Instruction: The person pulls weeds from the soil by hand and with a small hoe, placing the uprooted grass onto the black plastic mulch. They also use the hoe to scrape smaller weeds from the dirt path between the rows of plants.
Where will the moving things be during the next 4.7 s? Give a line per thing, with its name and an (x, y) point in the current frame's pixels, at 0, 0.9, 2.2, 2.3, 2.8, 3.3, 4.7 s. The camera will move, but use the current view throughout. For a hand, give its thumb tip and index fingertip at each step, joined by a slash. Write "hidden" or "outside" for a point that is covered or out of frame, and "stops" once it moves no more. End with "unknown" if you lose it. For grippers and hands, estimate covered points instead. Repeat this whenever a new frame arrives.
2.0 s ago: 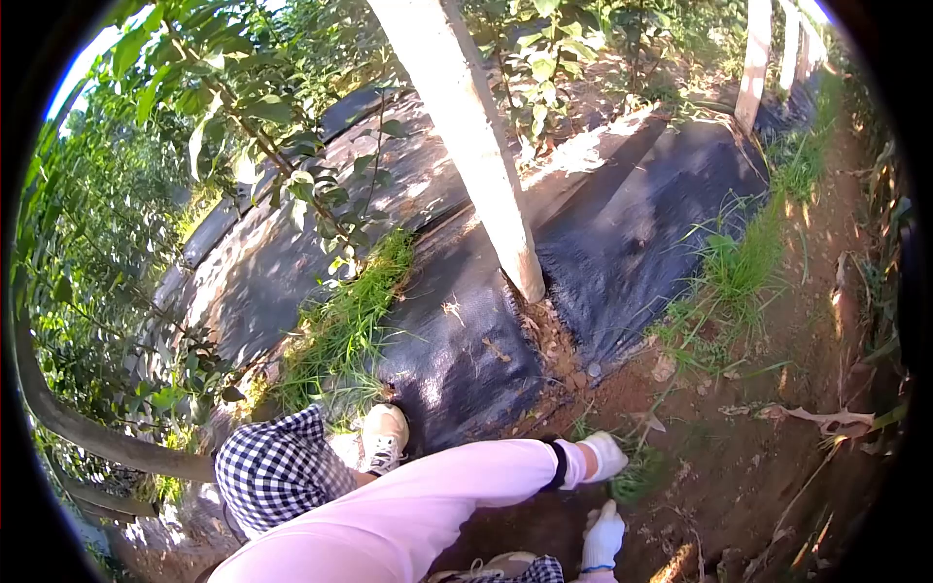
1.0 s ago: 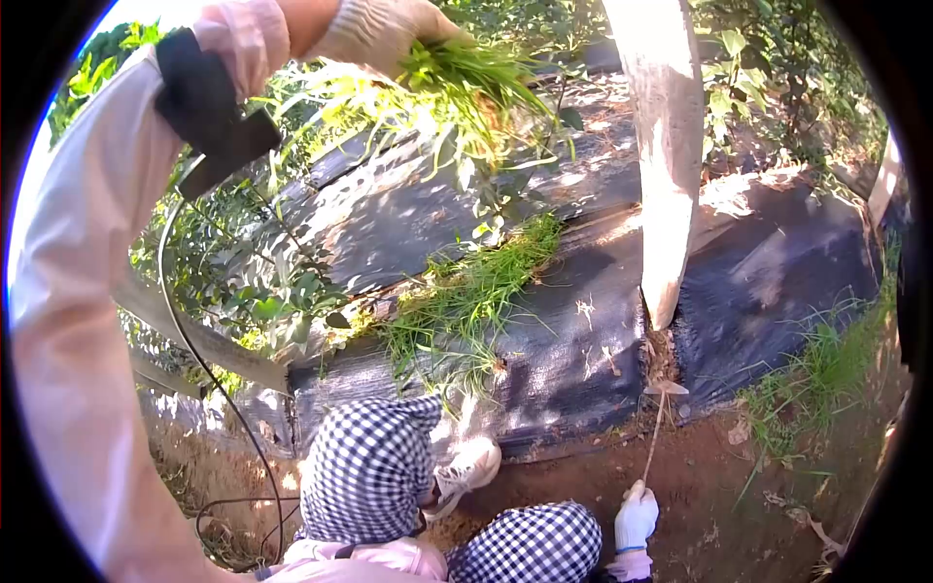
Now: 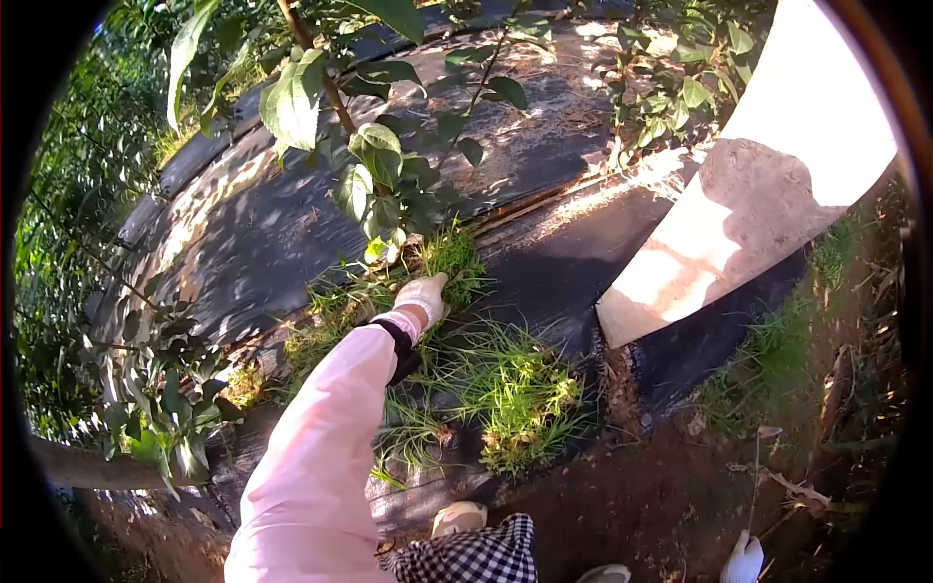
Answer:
small hand hoe: (755, 484) (713, 440) (742, 463) (753, 456) (768, 461) (771, 484) (756, 471)
bunch of short grass with roots: (519, 396) (521, 406) (591, 346) (658, 361) stops
bunch of long grass and mixed weeds: (765, 357) (765, 357) (765, 357) (765, 357) (765, 357) (700, 378) (722, 380)
left hand: (440, 305)/(443, 276) (532, 423)/(546, 418) (547, 399)/(551, 370) (615, 420)/(620, 387) (701, 416)/(711, 399) (698, 372)/(693, 359) (725, 391)/(735, 368)
right hand: (743, 531)/(742, 542) (715, 489)/(711, 502) (723, 509)/(709, 515) (729, 501)/(717, 507) (746, 506)/(735, 513) (753, 522)/(742, 530) (751, 513)/(739, 524)

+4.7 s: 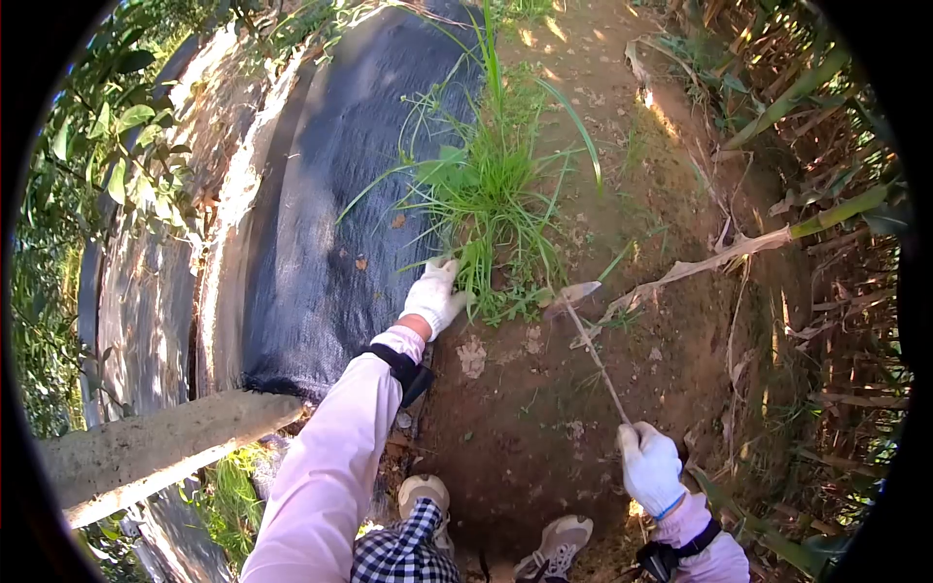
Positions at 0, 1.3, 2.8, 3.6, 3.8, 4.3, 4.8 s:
small hand hoe: (595, 357) (548, 334) (621, 323) (685, 420) stops
bunch of long grass and mixed weeds: (474, 270) (451, 269) (480, 290) (597, 308) (626, 331) (548, 278) (617, 354)
left hand: (470, 295)/(457, 257) (441, 294)/(438, 271) (474, 314)/(471, 284) (604, 332)/(597, 311) (617, 327)/(611, 318) (540, 280)/(542, 269) (604, 353)/(605, 339)
right hand: (627, 427)/(628, 438) (555, 400)/(553, 413) (626, 411)/(623, 422) (703, 467)/(704, 475) stops

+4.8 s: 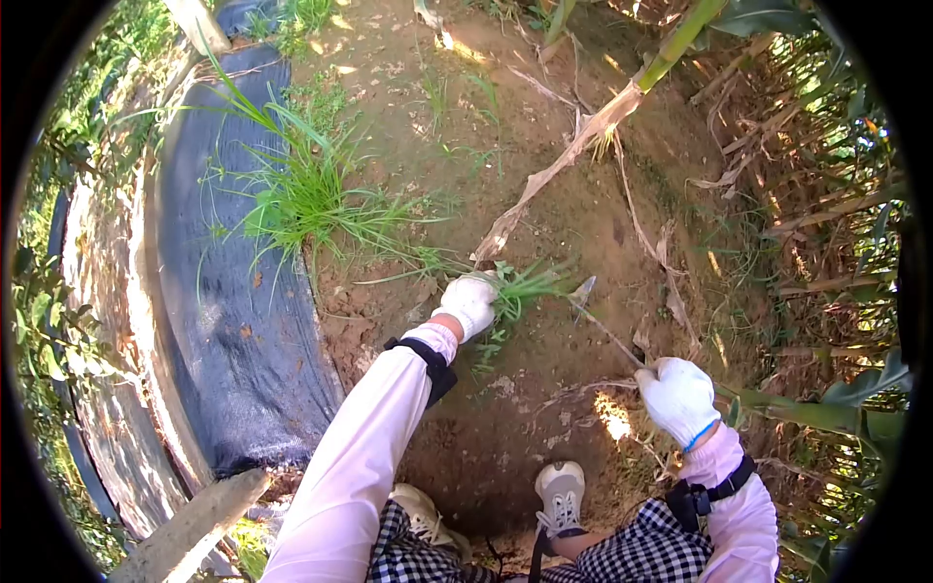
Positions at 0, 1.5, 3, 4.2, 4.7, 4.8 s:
small hand hoe: (609, 334) (609, 336) (607, 334) (603, 317) (536, 277) (534, 277)
bunch of long grass and mixed weeds: (513, 294) (455, 362) (331, 305) (393, 332) (373, 245) (335, 228)
left hand: (495, 301)/(490, 287) (419, 368)/(431, 356) (350, 330)/(341, 315) (384, 345)/(377, 339) (368, 264)/(358, 253) (360, 259)/(350, 248)
right hand: (645, 372)/(657, 383) (648, 377)/(657, 383) (649, 379)/(656, 381) (652, 370)/(660, 370) (580, 303)/(605, 313) (579, 302)/(602, 315)

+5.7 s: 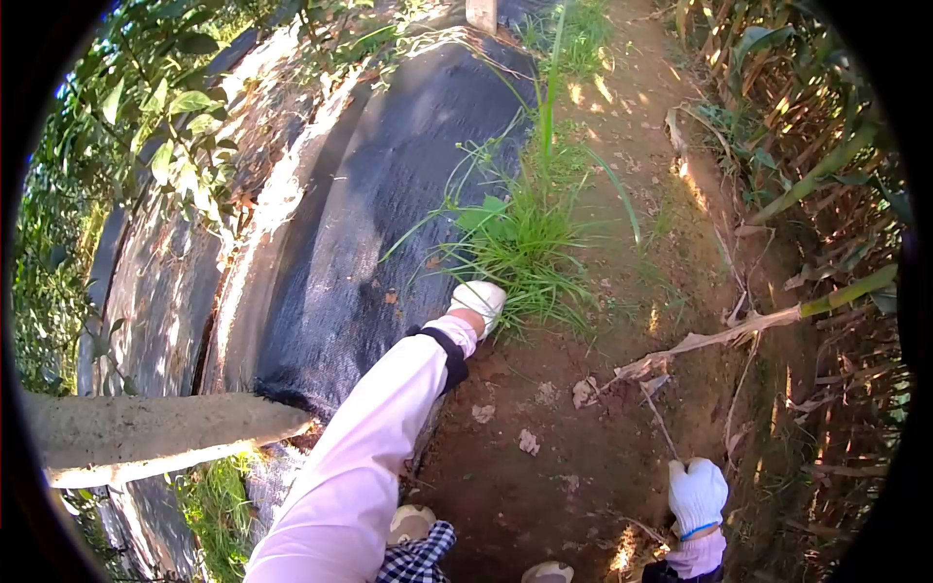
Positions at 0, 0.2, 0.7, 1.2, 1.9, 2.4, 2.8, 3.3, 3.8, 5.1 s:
small hand hoe: (662, 423) (660, 421) (658, 422) (637, 413) (618, 417) (616, 418) (686, 376) (712, 358) (706, 339) (701, 332)
bunch of long grass and mixed weeds: (522, 262) (536, 293) (472, 265) (520, 304) (567, 366) (602, 357) (370, 241) (267, 312) (238, 311) (238, 311)
broadleaf weed with long grass blades: (485, 220) (485, 220) (485, 220) (485, 220) (485, 220) (485, 220) (485, 220) (485, 220) (485, 220) (515, 252)
left hand: (493, 306)/(492, 304) (540, 335)/(545, 328) (523, 262)/(519, 261) (517, 320)/(515, 309) (591, 405)/(593, 398) (586, 385)/(596, 370) (354, 246)/(353, 231) (297, 245)/(288, 225) (485, 315)/(490, 298) (507, 286)/(501, 272)
right hand: (678, 463)/(686, 474) (676, 462)/(683, 477) (667, 464)/(672, 481) (655, 467)/(652, 476) (617, 448)/(618, 461) (615, 445)/(617, 457) (707, 410)/(711, 414) (731, 378)/(733, 384) (734, 360)/(737, 370) (732, 352)/(734, 361)

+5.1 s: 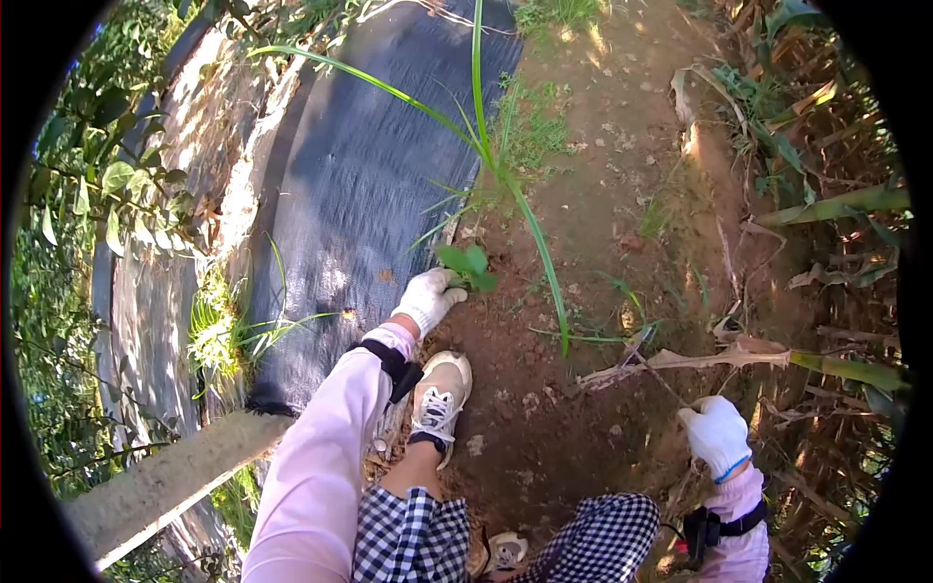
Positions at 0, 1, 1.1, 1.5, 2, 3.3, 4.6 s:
small hand hoe: (660, 379) (663, 384) (662, 381) (668, 382) (662, 382) (661, 388) (682, 407)
broadleaf weed with long grass blades: (466, 267) (449, 240) (464, 229) (523, 172) (515, 196) (617, 250) (667, 337)
left hand: (462, 298)/(457, 280) (451, 257)/(443, 242) (461, 244)/(453, 226) (514, 190)/(509, 188) (485, 207)/(485, 199) (593, 262)/(592, 247) (649, 319)/(658, 308)
right hand: (686, 415)/(690, 416) (684, 414)/(688, 421) (683, 414)/(687, 422) (682, 412)/(688, 426) (676, 422)/(682, 427) (674, 430)/(673, 435) (689, 446)/(686, 459)

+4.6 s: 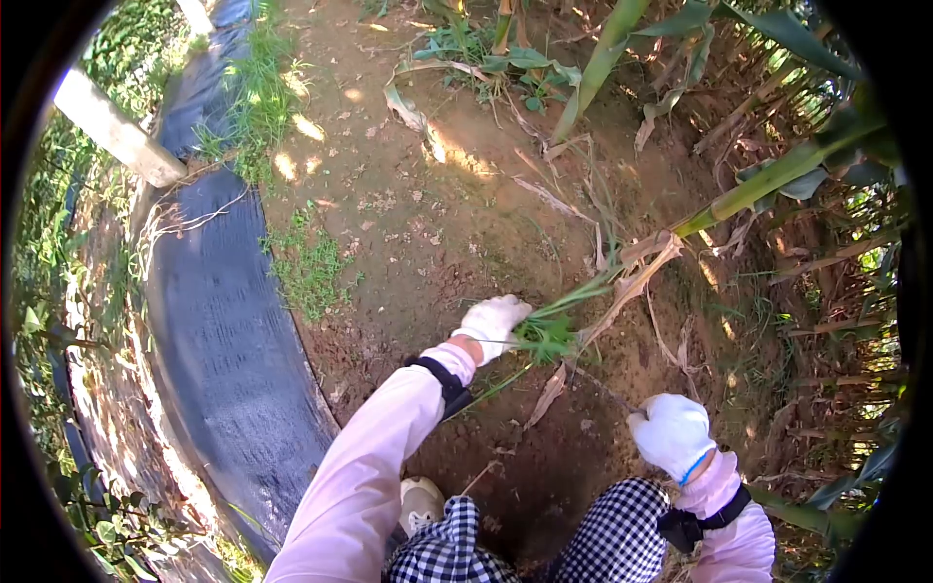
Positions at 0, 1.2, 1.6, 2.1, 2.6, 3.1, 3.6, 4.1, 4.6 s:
small hand hoe: (604, 389) (606, 389) (601, 387) (597, 382) (597, 385) (599, 386) (597, 386) (542, 376) (308, 248)
broadleaf weed with long grass blades: (548, 332) (456, 337) (370, 317) (372, 338) (431, 346) (331, 318) (291, 297) (215, 339) (159, 365)
left hand: (521, 334)/(522, 315) (438, 368)/(438, 347) (368, 330)/(376, 323) (376, 351)/(375, 343) (424, 376)/(422, 364) (315, 343)/(314, 329) (305, 330)/(304, 316) (206, 374)/(197, 363) (243, 394)/(204, 355)
right hand: (637, 416)/(649, 421) (642, 415)/(653, 422) (642, 411)/(651, 417) (639, 415)/(648, 416) (638, 414)/(647, 417) (641, 413)/(649, 411) (639, 415)/(649, 416) (603, 425)/(606, 418) (339, 281)/(371, 288)

